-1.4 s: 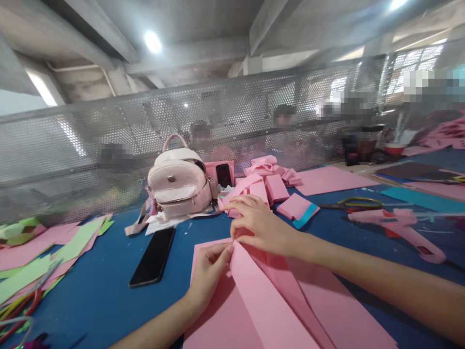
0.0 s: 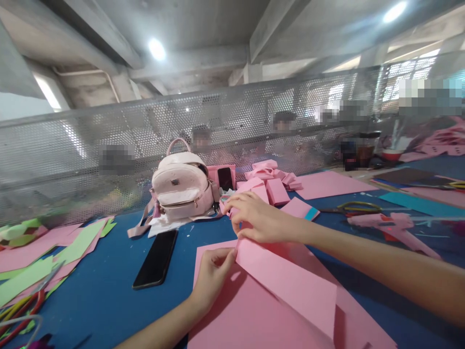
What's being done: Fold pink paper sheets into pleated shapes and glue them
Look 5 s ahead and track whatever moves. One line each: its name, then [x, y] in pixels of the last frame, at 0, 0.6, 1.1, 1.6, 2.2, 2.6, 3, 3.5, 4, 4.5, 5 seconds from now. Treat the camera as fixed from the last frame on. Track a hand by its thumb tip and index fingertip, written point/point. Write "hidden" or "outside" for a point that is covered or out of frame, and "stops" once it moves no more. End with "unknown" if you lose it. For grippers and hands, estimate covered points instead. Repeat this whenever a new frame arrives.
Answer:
pleated pink paper piece: [285, 283] [258, 264] [252, 253] [258, 244] [259, 254] [256, 263] [262, 265] [261, 264] [251, 258] [252, 258] [257, 261]
left hand: [239, 246]/[232, 273] [228, 234]/[233, 244] [235, 228]/[240, 238] [241, 234]/[244, 247] [252, 243]/[250, 242] [263, 244]/[254, 237] [271, 247]/[263, 244] [269, 247]/[259, 239] [256, 241]/[243, 240] [252, 240]/[236, 235] [263, 242]/[255, 243]
right hand: [239, 233]/[240, 236] [272, 198]/[262, 192] [273, 244]/[260, 241] [270, 239]/[278, 251] [270, 245]/[279, 256] [267, 258]/[279, 267] [269, 258]/[277, 260] [269, 253]/[286, 258] [270, 255]/[281, 259] [269, 253]/[275, 258] [270, 261]/[283, 264]

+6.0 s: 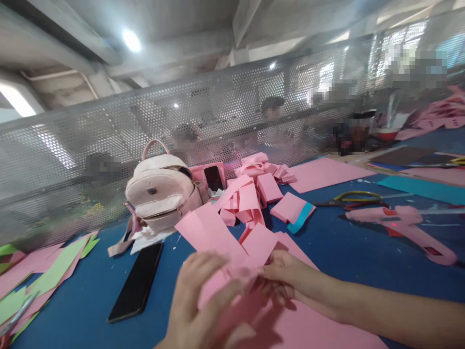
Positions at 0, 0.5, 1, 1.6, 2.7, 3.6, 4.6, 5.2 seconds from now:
pleated pink paper piece: [232, 257] [235, 260] [227, 271] [216, 265] [219, 265] [209, 281] [205, 322] [221, 311]
left hand: [241, 311]/[236, 275] [227, 291]/[245, 293] [213, 273]/[227, 273] [209, 275]/[223, 278] [208, 279]/[222, 285] [182, 254]/[202, 239] unknown
right hand: [253, 272]/[254, 282] [253, 283]/[252, 303] [248, 267]/[243, 261] [231, 267]/[232, 274] [240, 296]/[229, 285] [228, 265]/[226, 284] [194, 272]/[199, 286] [207, 266]/[211, 277]

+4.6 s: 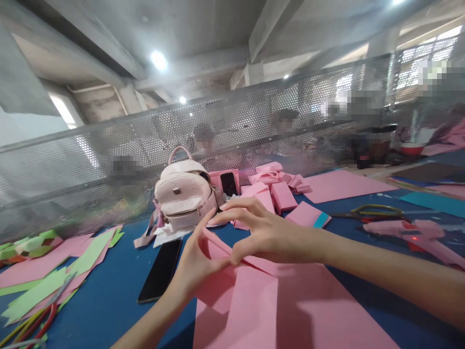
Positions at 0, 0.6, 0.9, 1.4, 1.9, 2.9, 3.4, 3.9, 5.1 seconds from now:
pleated pink paper piece: [243, 286] [250, 287] [249, 284] [255, 284] [253, 282] [249, 300] [284, 308] [251, 294] [253, 258]
right hand: [233, 250]/[235, 263] [240, 250]/[242, 259] [241, 240]/[240, 257] [255, 261]/[244, 241] [251, 250]/[243, 250] [275, 287]/[278, 286] [295, 296]/[292, 296] [291, 289]/[284, 294] [287, 283]/[287, 285]

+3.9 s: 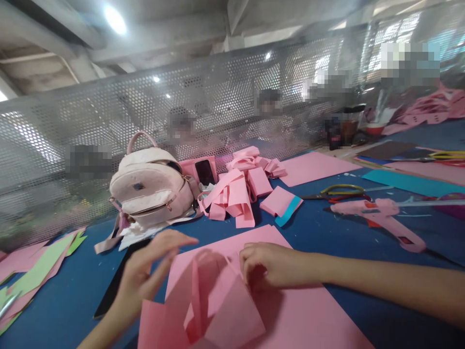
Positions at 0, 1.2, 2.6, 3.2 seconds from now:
pleated pink paper piece: [207, 305] [215, 259] [207, 272] [220, 281]
left hand: [176, 252]/[191, 245] [237, 303]/[234, 262] [205, 299]/[202, 285] [228, 328]/[211, 243]
right hand: [257, 284]/[249, 292] [252, 280]/[252, 284] [218, 265]/[220, 268] [229, 254]/[229, 253]

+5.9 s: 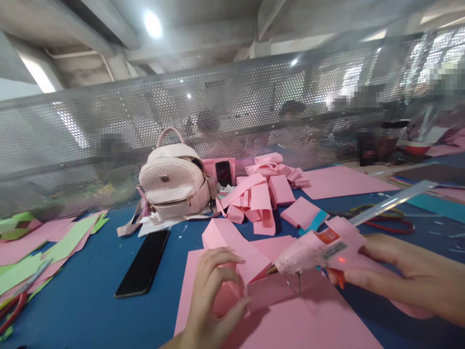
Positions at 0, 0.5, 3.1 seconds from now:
pink hot glue gun: [334, 250] [308, 251] [323, 247]
right hand: [327, 264]/[336, 268] [310, 271]/[322, 272] [327, 262]/[350, 283]

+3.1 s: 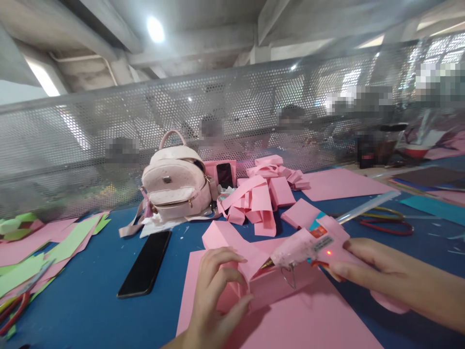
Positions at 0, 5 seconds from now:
pink hot glue gun: [323, 246] [371, 225]
right hand: [326, 260]/[350, 282] [368, 230]/[389, 255]

